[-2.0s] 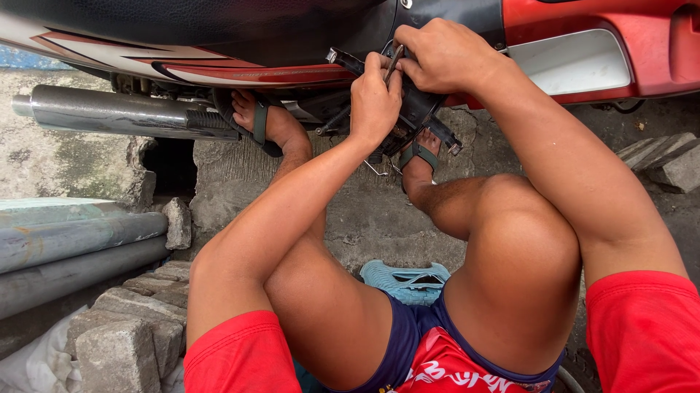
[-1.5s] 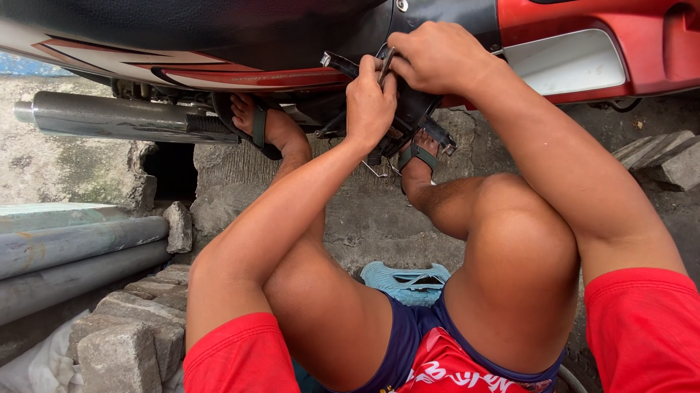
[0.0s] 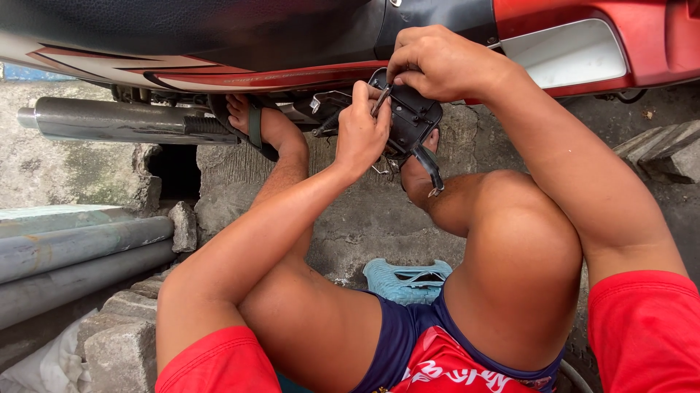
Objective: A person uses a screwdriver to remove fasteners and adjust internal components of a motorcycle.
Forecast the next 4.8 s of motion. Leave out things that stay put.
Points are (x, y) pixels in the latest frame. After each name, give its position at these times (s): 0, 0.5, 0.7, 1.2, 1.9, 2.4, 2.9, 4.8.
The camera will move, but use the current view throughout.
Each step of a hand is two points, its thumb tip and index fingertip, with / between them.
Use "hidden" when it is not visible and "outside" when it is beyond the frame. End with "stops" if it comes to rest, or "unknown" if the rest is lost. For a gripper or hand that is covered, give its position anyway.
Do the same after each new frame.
left hand: (387, 99)/(377, 103) (387, 98)/(378, 103) (387, 97)/(378, 103) (386, 96)/(376, 102) (383, 94)/(373, 99) (383, 94)/(373, 100) (383, 94)/(374, 100) (378, 93)/(370, 90)
right hand: (401, 77)/(392, 81) (397, 80)/(389, 80) (398, 76)/(393, 78) (390, 78)/(399, 69) (397, 82)/(386, 68) (394, 78)/(394, 71) (395, 76)/(396, 73) outside/(459, 18)

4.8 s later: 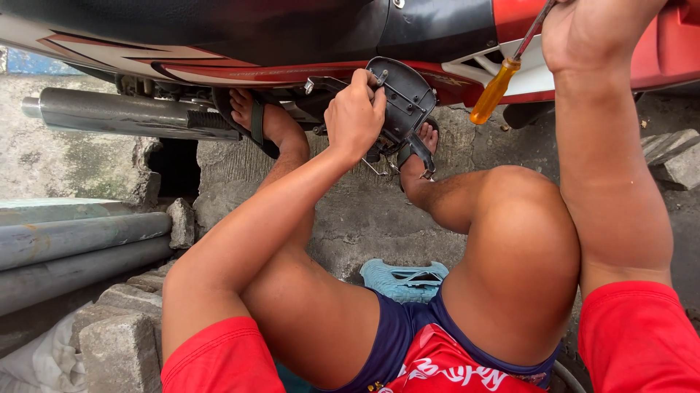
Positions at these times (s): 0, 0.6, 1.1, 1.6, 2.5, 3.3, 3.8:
black plastic air filter housing: (398, 103) (412, 122) (408, 115) (404, 115) (404, 118) stops
yellow-handled screwdriver: (510, 68) (479, 125) (537, 45) (446, 16) (429, 22) (428, 26) (424, 21)
left hand: (379, 91)/(371, 87) (387, 94)/(386, 103) (374, 91)/(383, 92) stops
right hand: outside/(458, 17) outside/(473, 26) (456, 20)/(447, 23) (406, 61)/(408, 65) (402, 73)/(395, 72) (407, 74)/(400, 75) (395, 75)/(407, 68)

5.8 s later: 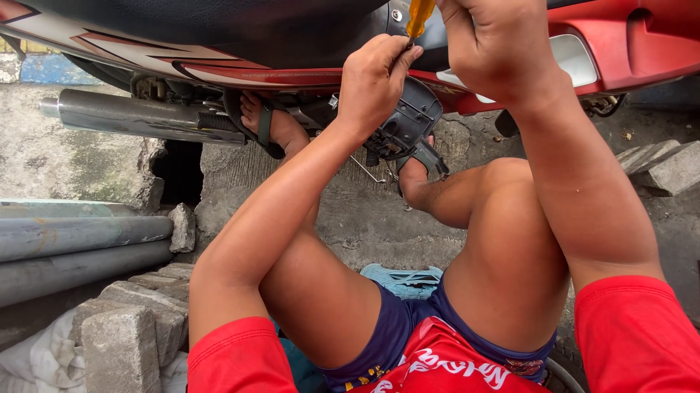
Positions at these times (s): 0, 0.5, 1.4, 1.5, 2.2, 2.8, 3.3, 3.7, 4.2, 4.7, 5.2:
black plastic air filter housing: (405, 118) (405, 118) (402, 147) (404, 139) (401, 121) stops
yellow-handled screwdriver: (415, 31) (413, 44) (411, 75) (413, 70) (421, 63) (418, 58) (416, 59) (412, 57) (413, 58) (413, 52) (409, 60)
left hand: (417, 49)/(408, 53) (402, 67)/(386, 17) (396, 115)/(398, 122) (395, 103)/(398, 112) (388, 83)/(393, 90) (382, 79)/(387, 85) stops

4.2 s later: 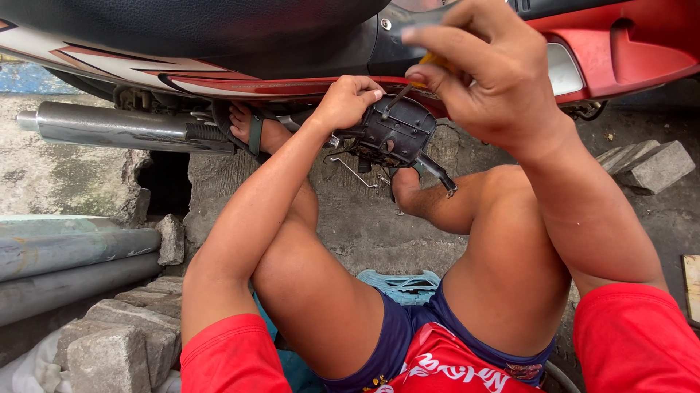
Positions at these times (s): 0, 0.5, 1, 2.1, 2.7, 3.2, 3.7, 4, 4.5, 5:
yellow-handled screwdriver: (419, 77) (419, 72) (416, 79) (424, 74) (426, 73) (426, 74) (427, 76) (437, 76) (424, 83) (422, 83)
left hand: (379, 92)/(384, 97) (379, 93)/(385, 97) (379, 93)/(385, 97) (379, 93)/(383, 99) (379, 93)/(385, 98) (379, 93)/(385, 97) (383, 99)/(395, 106) stops
right hand: (411, 62)/(411, 25) (423, 64)/(411, 16) (431, 66)/(409, 25) (419, 61)/(421, 42) (423, 60)/(429, 14) (418, 65)/(419, 32) (415, 61)/(437, 33) (449, 55)/(460, 27) (425, 72)/(428, 47) (422, 71)/(426, 48)

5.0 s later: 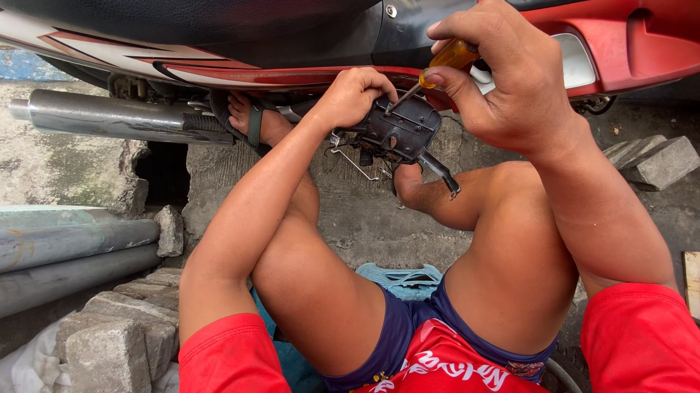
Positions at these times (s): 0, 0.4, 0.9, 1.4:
right hand: (431, 61)/(436, 36) (429, 70)/(428, 45) (440, 77)/(410, 60) (429, 80)/(412, 29)

